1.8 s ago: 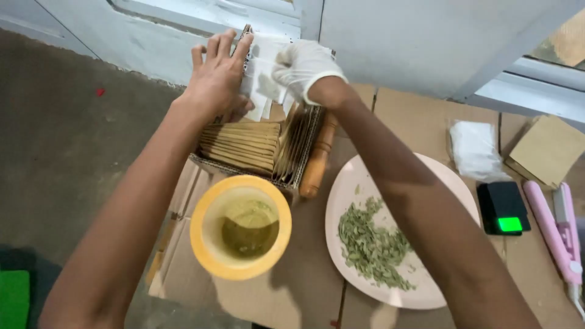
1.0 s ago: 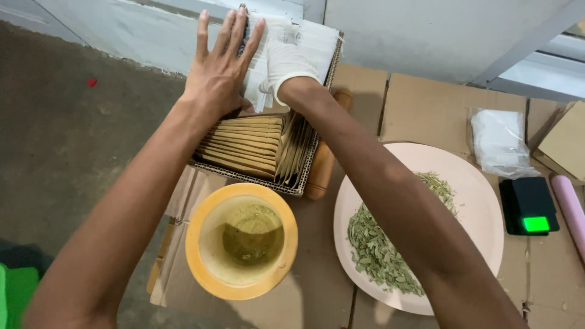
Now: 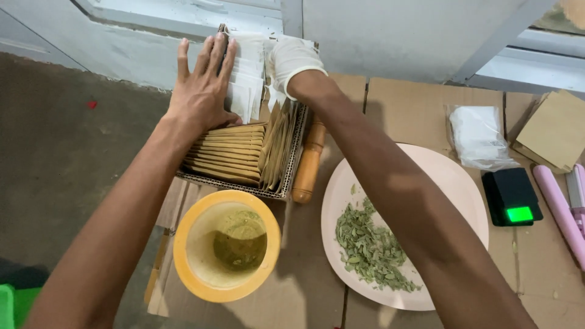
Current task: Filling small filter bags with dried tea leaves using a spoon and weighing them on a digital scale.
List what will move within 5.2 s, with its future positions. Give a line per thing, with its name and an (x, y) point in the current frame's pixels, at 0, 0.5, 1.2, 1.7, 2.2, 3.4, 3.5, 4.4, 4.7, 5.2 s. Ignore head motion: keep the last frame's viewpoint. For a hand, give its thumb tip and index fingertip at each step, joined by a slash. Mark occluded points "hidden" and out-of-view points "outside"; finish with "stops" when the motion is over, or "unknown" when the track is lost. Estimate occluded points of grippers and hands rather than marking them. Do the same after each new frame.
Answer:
white drawstring filter bag: hidden hidden hidden hidden (471, 143) (533, 162) (574, 158) (424, 212) (430, 212) (425, 207)
left hand: (239, 123)/(235, 42) (244, 125)/(235, 36) (446, 160)/(447, 144) (473, 147)/(469, 146) (488, 146)/(474, 150) (489, 155)/(480, 146) (473, 143)/(505, 134) (415, 218)/(415, 215) (422, 226)/(418, 221) (423, 230)/(418, 224)
right hand: (286, 81)/(279, 75) (291, 64)/(286, 60) (478, 157)/(477, 160) (481, 166)/(482, 153) (447, 152)/(479, 144) (571, 172)/(561, 169) outside (420, 223)/(423, 214) (423, 218)/(428, 208) (413, 223)/(418, 209)

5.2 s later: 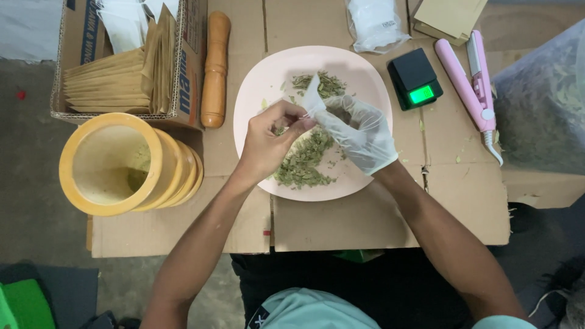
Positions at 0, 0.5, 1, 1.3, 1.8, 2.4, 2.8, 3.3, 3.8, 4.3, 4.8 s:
white drawstring filter bag: (314, 99) (313, 103) (313, 100) (309, 103) (316, 114) (313, 106) (318, 131) (315, 131) (325, 133) (319, 126) (300, 116)
left hand: (311, 120)/(307, 115) (312, 121)/(309, 119) (310, 124)/(310, 119) (311, 119)/(310, 120) (317, 128)/(314, 126) (324, 131)/(321, 129) (327, 130)/(332, 117) (319, 123)/(322, 119) (323, 129)/(325, 119) (323, 127)/(326, 119) (302, 107)/(305, 101)
right hand: (309, 118)/(315, 106) (308, 123)/(308, 111) (310, 117)/(311, 110) (315, 117)/(318, 88) (320, 118)/(331, 79) (310, 115)/(311, 102) (315, 114)/(313, 103) (326, 120)/(321, 113) (326, 128)/(319, 123) (328, 128)/(320, 126) (313, 130)/(312, 106)

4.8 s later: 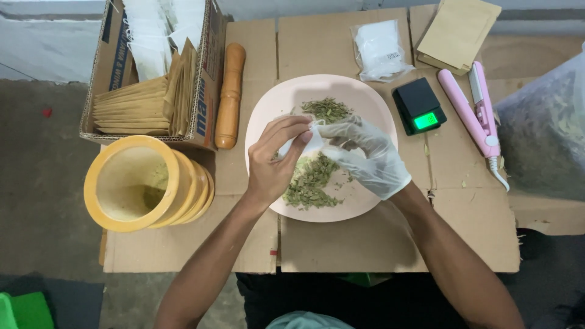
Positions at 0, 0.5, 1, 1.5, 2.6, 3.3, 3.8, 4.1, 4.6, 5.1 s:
white drawstring filter bag: (309, 141) (318, 151) (321, 157) (317, 157) (287, 125) (284, 129) (284, 132) (286, 133) (286, 132) (282, 129)
white plastic spoon: hidden hidden hidden hidden (363, 172) (353, 152) (366, 134) (378, 122) (342, 168) (316, 176)
left hand: (311, 133)/(314, 127) (325, 142)/(326, 137) (328, 149)/(334, 146) (334, 174)/(337, 139) (310, 142)/(293, 98) (302, 141)/(289, 110) (302, 143)/(296, 106) (307, 146)/(295, 111) (304, 145)/(291, 112) (301, 141)/(287, 110)
right hand: (320, 153)/(320, 131) (324, 160)/(321, 142) (315, 174)/(308, 146) (324, 177)/(314, 157) (364, 177)/(370, 165) (344, 156)/(348, 143) (361, 142)/(349, 122) (365, 117)/(357, 119) (327, 184)/(326, 171) (313, 184)/(302, 175)

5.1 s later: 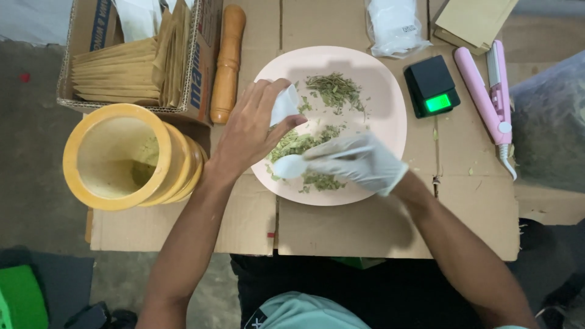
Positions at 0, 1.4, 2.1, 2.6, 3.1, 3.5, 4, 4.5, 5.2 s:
white drawstring filter bag: (285, 105) (290, 111) (312, 130) (317, 132) (317, 126) (291, 109) (289, 112) stops
white plastic spoon: (322, 158) (362, 128) (376, 118) (372, 116) (351, 138) (371, 104) (370, 106) (381, 115) (357, 123)
left hand: (306, 120)/(291, 84) (310, 129)/(300, 90) (328, 153)/(324, 110) (332, 155)/(326, 110) (328, 147)/(320, 105) (309, 127)/(297, 89) (308, 129)/(300, 92) stops
right hand: (316, 166)/(305, 156) (343, 133)/(347, 128) (369, 120)/(367, 111) (358, 118)/(361, 109) (347, 141)/(349, 131) (352, 114)/(357, 107) (365, 108)/(367, 97) (371, 115)/(370, 110) (343, 118)/(344, 119)

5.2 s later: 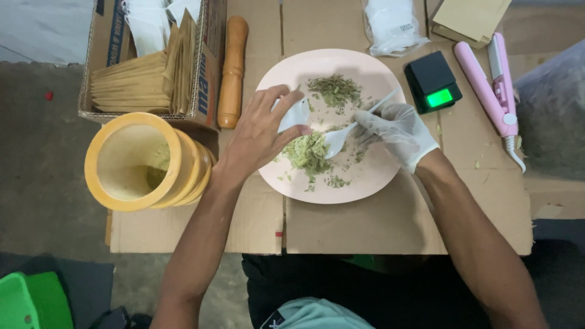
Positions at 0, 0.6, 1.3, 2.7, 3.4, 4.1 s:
white drawstring filter bag: (294, 115) (308, 125) (313, 124) (272, 96) (279, 100) (286, 106)
white plastic spoon: (358, 122) (383, 101) (353, 112) (316, 135) (346, 108) (346, 113)
left hand: (310, 129)/(305, 95) (325, 144)/(318, 104) (327, 144)/(319, 105) (291, 108)/(273, 78) (296, 112)/(279, 80) (304, 121)/(289, 89)
right hand: (345, 117)/(346, 118) (381, 90)/(379, 93) (335, 112)/(342, 102) (313, 149)/(310, 134) (336, 117)/(339, 101) (341, 121)/(340, 109)

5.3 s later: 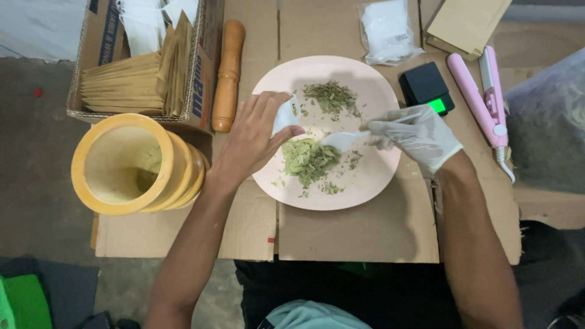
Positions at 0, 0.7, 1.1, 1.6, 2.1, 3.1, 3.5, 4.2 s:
white drawstring filter bag: (286, 116) (297, 124) (306, 128) (282, 108) (290, 114) (299, 123) (305, 129) (294, 118)
white plastic spoon: (367, 133) (373, 115) (356, 119) (376, 112) (380, 125) (383, 107) (352, 127) (357, 132)
left hand: (303, 130)/(292, 99) (314, 142)/(305, 105) (322, 143)/(309, 109) (301, 117)/(286, 92) (311, 129)/(294, 95) (319, 141)/(306, 104) (323, 146)/(309, 112) (311, 135)/(296, 103)
right hand: (368, 125)/(366, 123) (386, 105)/(381, 108) (365, 117)/(364, 113) (373, 102)/(374, 100) (371, 114)/(373, 114) (393, 90)/(387, 97) (358, 127)/(358, 123) (356, 121)/(351, 126)

